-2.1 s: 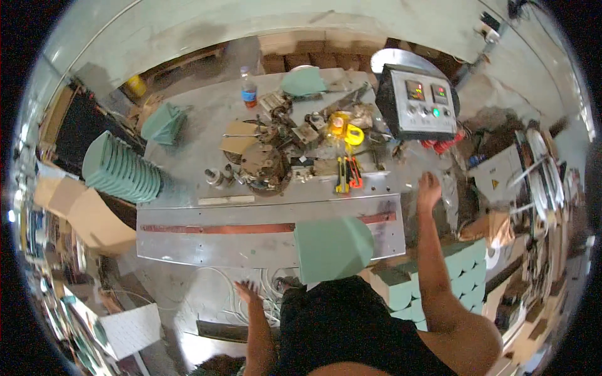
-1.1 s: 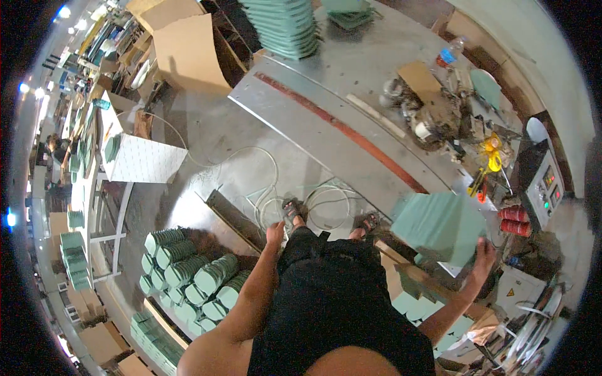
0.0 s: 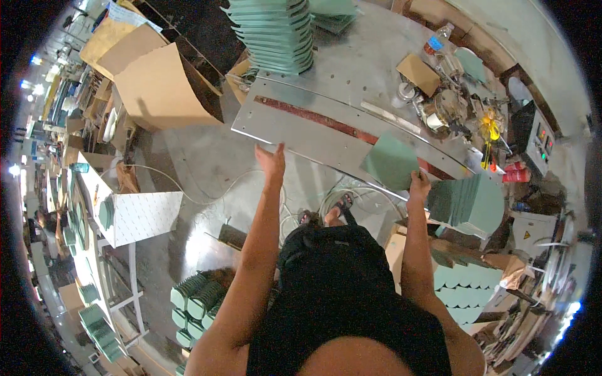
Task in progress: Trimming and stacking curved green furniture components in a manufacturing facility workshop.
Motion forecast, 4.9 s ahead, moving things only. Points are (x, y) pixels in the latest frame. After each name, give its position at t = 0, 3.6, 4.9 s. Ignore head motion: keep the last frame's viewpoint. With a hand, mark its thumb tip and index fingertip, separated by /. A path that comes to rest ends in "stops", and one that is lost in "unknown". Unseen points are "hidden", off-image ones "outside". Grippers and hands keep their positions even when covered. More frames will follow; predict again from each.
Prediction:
green arch-shaped panel: (391, 162) (414, 154) (387, 160)
left hand: (282, 144)/(261, 141) (474, 146)/(467, 124) (313, 164)/(293, 128)
right hand: (413, 170)/(417, 167) (422, 176)/(440, 166) unknown

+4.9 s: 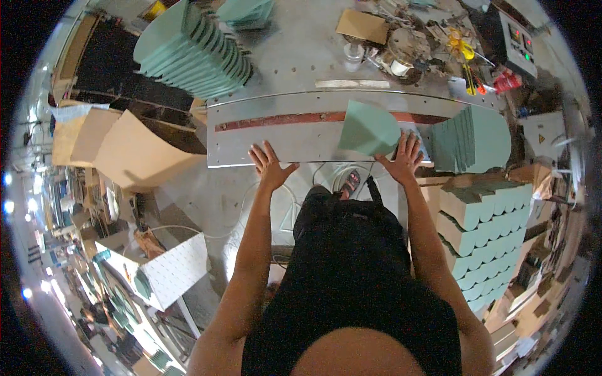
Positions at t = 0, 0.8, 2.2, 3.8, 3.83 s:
green arch-shaped panel: (369, 130) (368, 131) (370, 118) (340, 102) (340, 102)
left hand: (298, 167)/(263, 142) (298, 168)/(262, 144) (328, 145)/(306, 118) (329, 125)/(321, 104) (329, 125)/(321, 104)

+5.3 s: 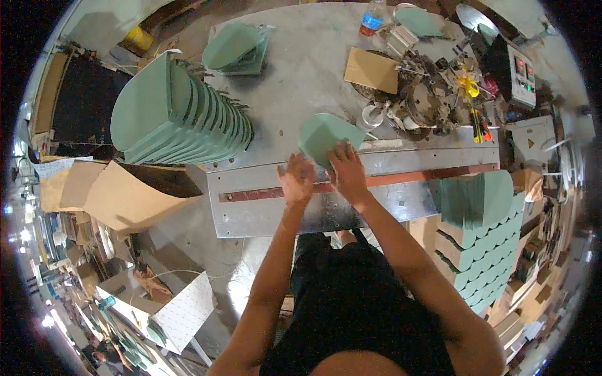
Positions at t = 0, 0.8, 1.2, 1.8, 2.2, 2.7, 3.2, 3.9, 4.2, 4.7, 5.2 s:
green arch-shaped panel: (329, 137) (303, 171) (354, 213) (386, 249) (400, 254) (399, 256) (394, 267) (286, 229) (223, 222) (157, 131) (143, 114)
left hand: (313, 170)/(305, 157) (284, 186)/(277, 174) (336, 212)/(356, 215) (324, 186)/(322, 130) (283, 182)/(322, 124) (336, 184)/(345, 140) (328, 201)/(323, 176) (249, 196)/(270, 183) (223, 186)/(235, 165) (181, 185)/(185, 168) (159, 152)/(171, 153)
right hand: (329, 170)/(331, 150) (345, 180)/(346, 157) (378, 189)/(383, 158) (412, 209)/(417, 178) (428, 213)/(437, 180) (421, 212)/(429, 183) (411, 218)/(415, 188) (345, 225)/(324, 193) (276, 231)/(268, 217) (238, 117)/(245, 107) (196, 85)/(210, 67)

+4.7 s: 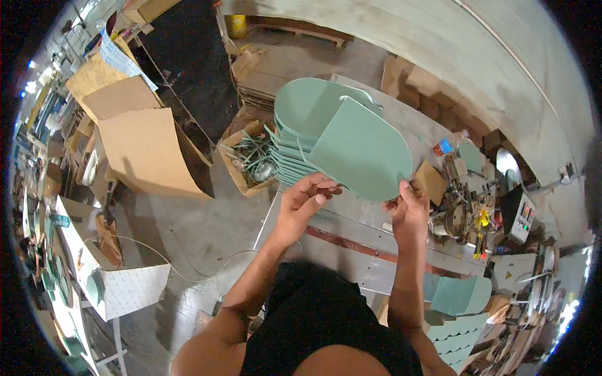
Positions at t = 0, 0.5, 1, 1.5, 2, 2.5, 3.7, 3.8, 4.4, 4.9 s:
green arch-shaped panel: (362, 150) (329, 119) stops
green arch-shaped panel: (479, 294) (479, 294) (479, 294) (479, 294) (479, 294) (479, 294) (476, 297) (478, 297) (474, 292) (405, 277)
left hand: (324, 194)/(332, 184) (304, 153)/(307, 160) (293, 165)/(297, 178) (357, 238)/(355, 241) (352, 268)/(342, 238) (350, 270)/(333, 235) (362, 267)/(346, 235) (362, 267)/(347, 235) (358, 270)/(355, 239) (343, 265)/(343, 247)
right hand: (405, 182)/(397, 175) (378, 137)/(380, 128) (380, 178)/(377, 172) (426, 263)/(420, 261) (506, 258)/(507, 256) (505, 212)/(517, 211) (472, 305)/(471, 308) (475, 305)/(471, 308) (481, 304)/(483, 301) (413, 289)/(412, 285)

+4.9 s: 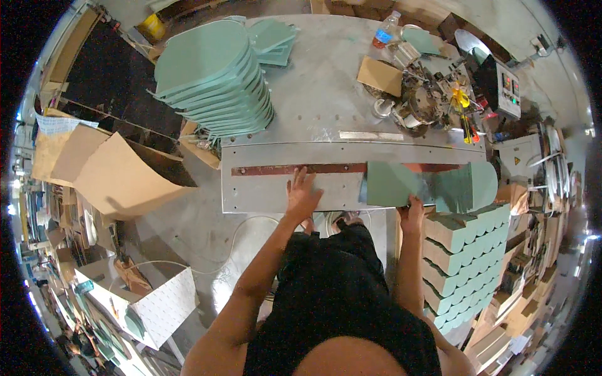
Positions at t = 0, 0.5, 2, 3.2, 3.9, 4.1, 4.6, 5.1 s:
orange and black utility knife: (473, 131) (473, 131) (473, 131) (352, 170) (318, 168) (320, 168) (322, 166) (329, 161)
left hand: (321, 194)/(313, 175) (307, 204)/(298, 191) (323, 216)/(293, 188) (302, 187)/(296, 171) (305, 174)/(313, 154) (305, 173)/(314, 154) (308, 174)/(317, 151) (316, 170)/(324, 147)
right hand: (411, 196)/(409, 192) (407, 191)/(406, 187) (464, 131)/(466, 134) (348, 185)/(352, 167) (317, 175)/(324, 161) (317, 172)/(325, 160) (320, 169)/(327, 160) (325, 165)/(334, 156)

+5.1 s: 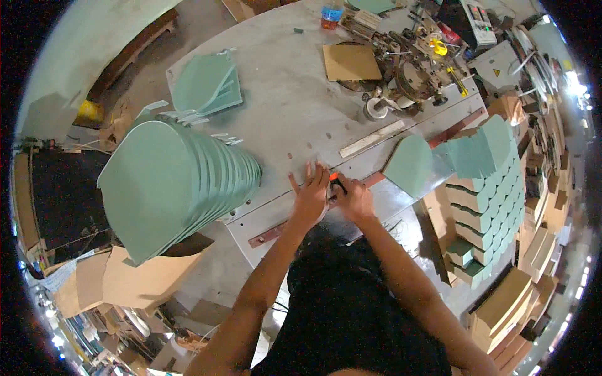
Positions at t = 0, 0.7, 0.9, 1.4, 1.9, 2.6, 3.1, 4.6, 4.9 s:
orange and black utility knife: (336, 180) (337, 189) (338, 173) (338, 179) (334, 198) (355, 228) (371, 228) stops
left hand: (328, 196)/(325, 170) (327, 202)/(326, 177) (331, 192)/(327, 166) (333, 194)/(328, 168) (307, 177)/(303, 165) (335, 192)/(337, 198) (355, 196)/(354, 202) (342, 181)/(347, 185) (344, 183)/(346, 190)
right hand: (336, 189)/(339, 174) (339, 195)/(341, 181) (340, 184)/(340, 170) (340, 188)/(341, 176) (336, 197)/(330, 198) (361, 217)/(346, 222) (377, 214)/(359, 217) stops

